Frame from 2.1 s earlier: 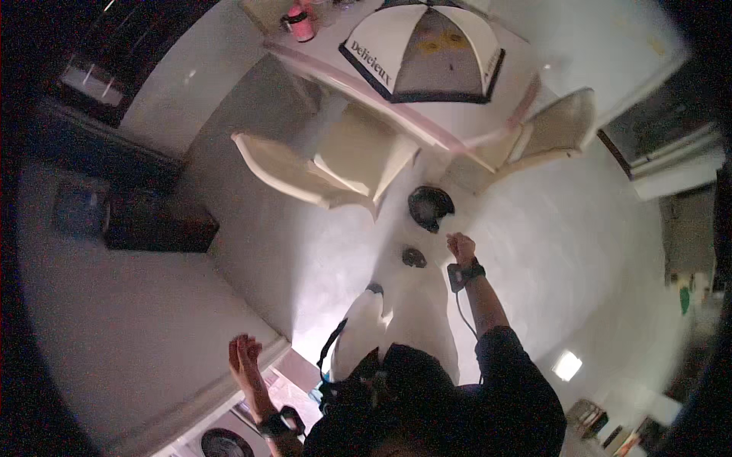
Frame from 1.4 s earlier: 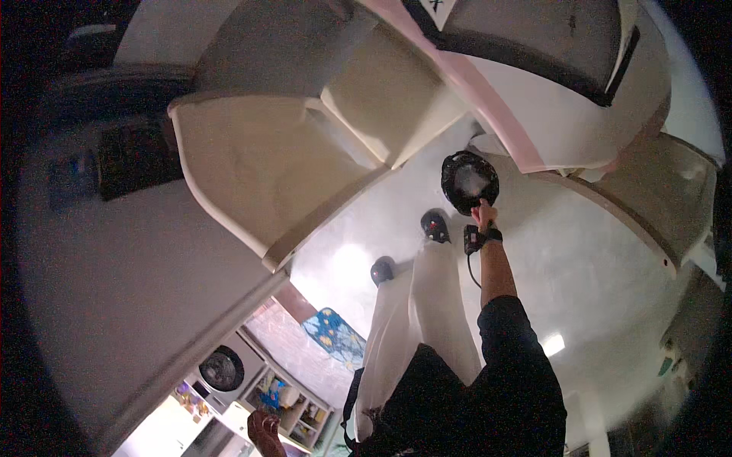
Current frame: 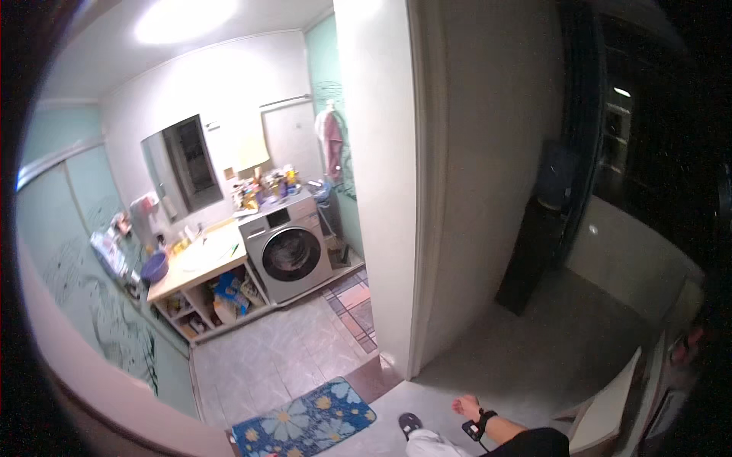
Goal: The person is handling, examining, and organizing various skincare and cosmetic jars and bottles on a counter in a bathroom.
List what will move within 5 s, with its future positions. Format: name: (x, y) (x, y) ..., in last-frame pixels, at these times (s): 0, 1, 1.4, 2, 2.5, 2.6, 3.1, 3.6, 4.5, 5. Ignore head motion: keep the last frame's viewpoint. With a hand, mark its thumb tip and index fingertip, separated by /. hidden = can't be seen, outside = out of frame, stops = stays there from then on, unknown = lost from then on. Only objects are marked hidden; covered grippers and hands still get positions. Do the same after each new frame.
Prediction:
left hand: outside/(271, 456) (215, 267)/(218, 269) (213, 245)/(216, 247) (180, 253)/(182, 255) (165, 236)/(167, 239) (163, 232)/(164, 234) (166, 224)/(167, 224) (179, 217)/(182, 218) (220, 229)/(223, 229) (223, 227)/(226, 228)
right hand: (457, 399)/(453, 403) (331, 256)/(330, 259) (305, 233)/(304, 236) (223, 231)/(223, 232) (202, 223)/(203, 225) (202, 224)/(201, 225) (207, 220)/(205, 222) (219, 217)/(219, 220) (231, 224)/(230, 227) (228, 231)/(227, 232)

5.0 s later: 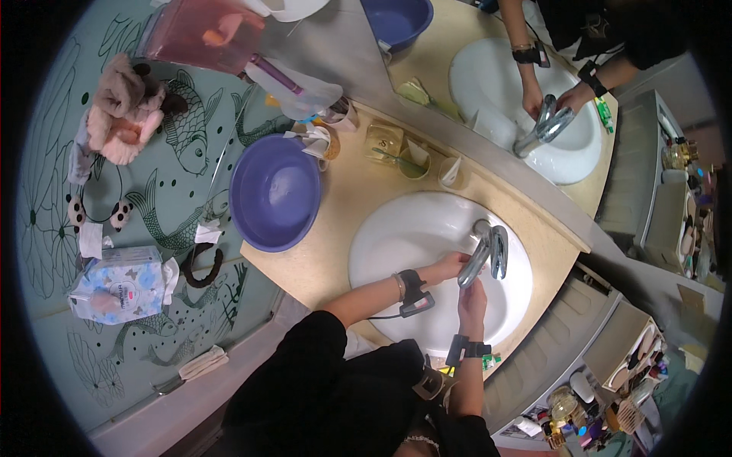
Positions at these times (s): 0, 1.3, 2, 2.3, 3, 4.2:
left hand: (477, 269)/(481, 268) (462, 258)/(468, 260) (463, 262)/(469, 263) (472, 268)/(476, 270) (471, 264)/(475, 270) (378, 271)/(395, 263)
right hand: (478, 278)/(472, 275) (463, 273)/(462, 265) (466, 275)/(465, 269) (475, 279)/(472, 271) (508, 288)/(498, 282) (456, 293)/(463, 268)

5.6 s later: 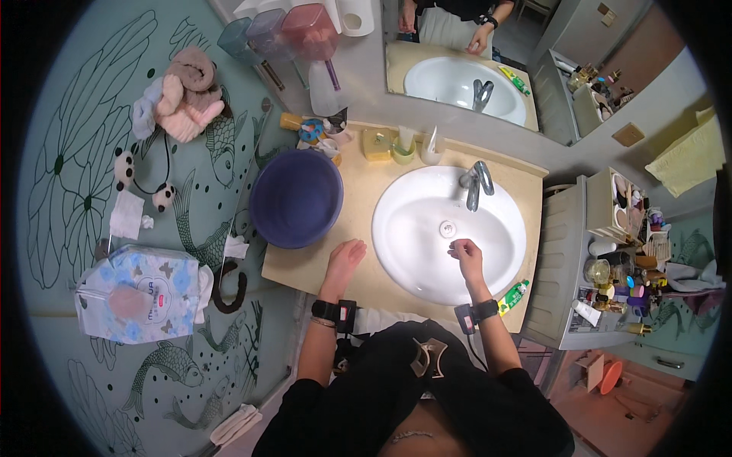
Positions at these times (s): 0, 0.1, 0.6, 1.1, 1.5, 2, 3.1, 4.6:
left hand: (353, 243)/(358, 243) (350, 243)/(355, 243) (352, 237)/(355, 237) (350, 239)/(353, 238) (349, 244)/(349, 244) (342, 244)/(344, 241) (347, 248)/(358, 242) (338, 256)/(330, 267)
right hand: (457, 242)/(453, 244) (457, 243)/(453, 245) (453, 248)/(451, 245) (452, 248)/(448, 248) (451, 251)/(450, 248) (455, 252)/(454, 247) (453, 253)/(455, 247) (471, 250)/(463, 259)

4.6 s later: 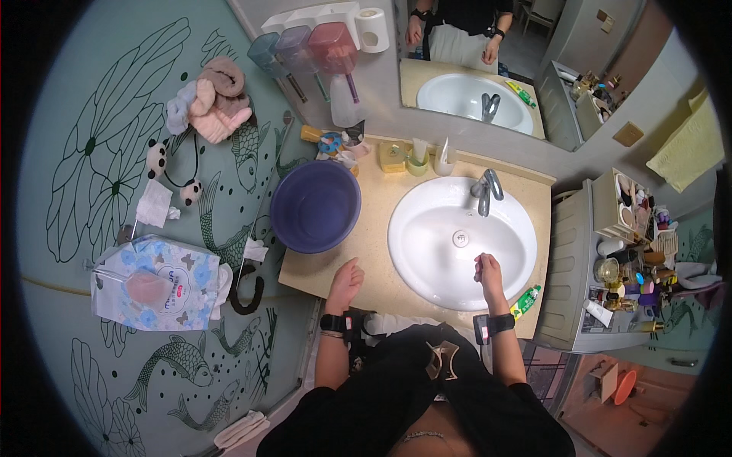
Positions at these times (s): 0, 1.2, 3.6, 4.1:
purple plastic basin: (316, 206) (316, 206) (318, 236) (318, 236)
small yellow cup with white rim: hidden (347, 167) (365, 191) (379, 207)
white squeeze tube: hidden hidden (367, 199) (379, 216)
left hand: (356, 260)/(348, 270) (337, 248)/(341, 255) (368, 204)/(361, 205) (380, 220)/(371, 217)
right hand: (484, 254)/(477, 263) (472, 245)/(466, 253) (483, 256)/(477, 262) (478, 256)/(472, 263)

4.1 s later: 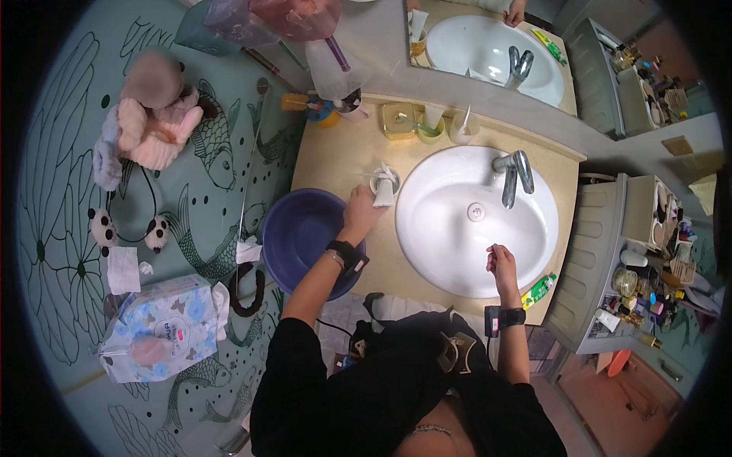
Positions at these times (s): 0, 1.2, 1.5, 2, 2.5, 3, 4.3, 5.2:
small yellow cup with white rim: (384, 185) (385, 185) (385, 185) (385, 185) (385, 185) (384, 186) (372, 147) (376, 129)
white squeeze tube: (384, 192) (357, 175) (355, 176) (367, 179) (372, 176) (370, 178) (356, 140) (359, 125)
left hand: (386, 202)/(375, 197) (349, 174)/(340, 175) (344, 175)/(338, 181) (372, 182)/(352, 163) (377, 181)/(362, 157) (391, 212)/(380, 210) (367, 167)/(367, 167) (379, 147)/(378, 151)
right hand: (497, 246)/(489, 252) (496, 249)/(489, 255) (496, 250)/(489, 256) (497, 250)/(490, 255) (501, 250)/(493, 256) (497, 249)/(489, 255) (465, 221)/(461, 224) (465, 228)/(461, 231)

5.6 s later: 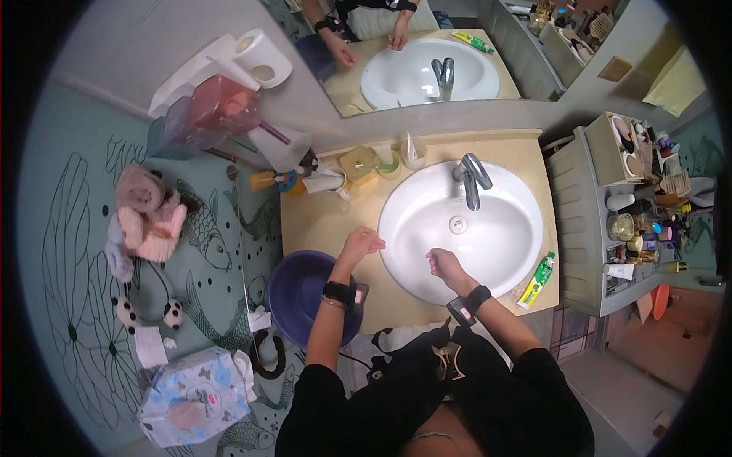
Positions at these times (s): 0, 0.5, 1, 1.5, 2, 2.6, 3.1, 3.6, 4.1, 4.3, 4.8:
left hand: (374, 231)/(377, 236) (356, 268)/(359, 268) (357, 279)/(359, 280) (388, 283)/(389, 280) (448, 291)/(446, 291) (612, 347)/(607, 347) (649, 337)/(648, 336) (656, 300)/(655, 300) (651, 298)/(647, 288) (651, 286)/(648, 271) (651, 275)/(649, 259)
right hand: (435, 251)/(430, 257) (437, 273)/(439, 262) (446, 292)/(448, 286) (494, 321)/(496, 312) (491, 409)/(486, 411) (495, 411)/(494, 411) (516, 421)/(516, 419) (575, 397)/(573, 398) (628, 344)/(626, 346) (641, 326)/(638, 326) (673, 264)/(672, 255)

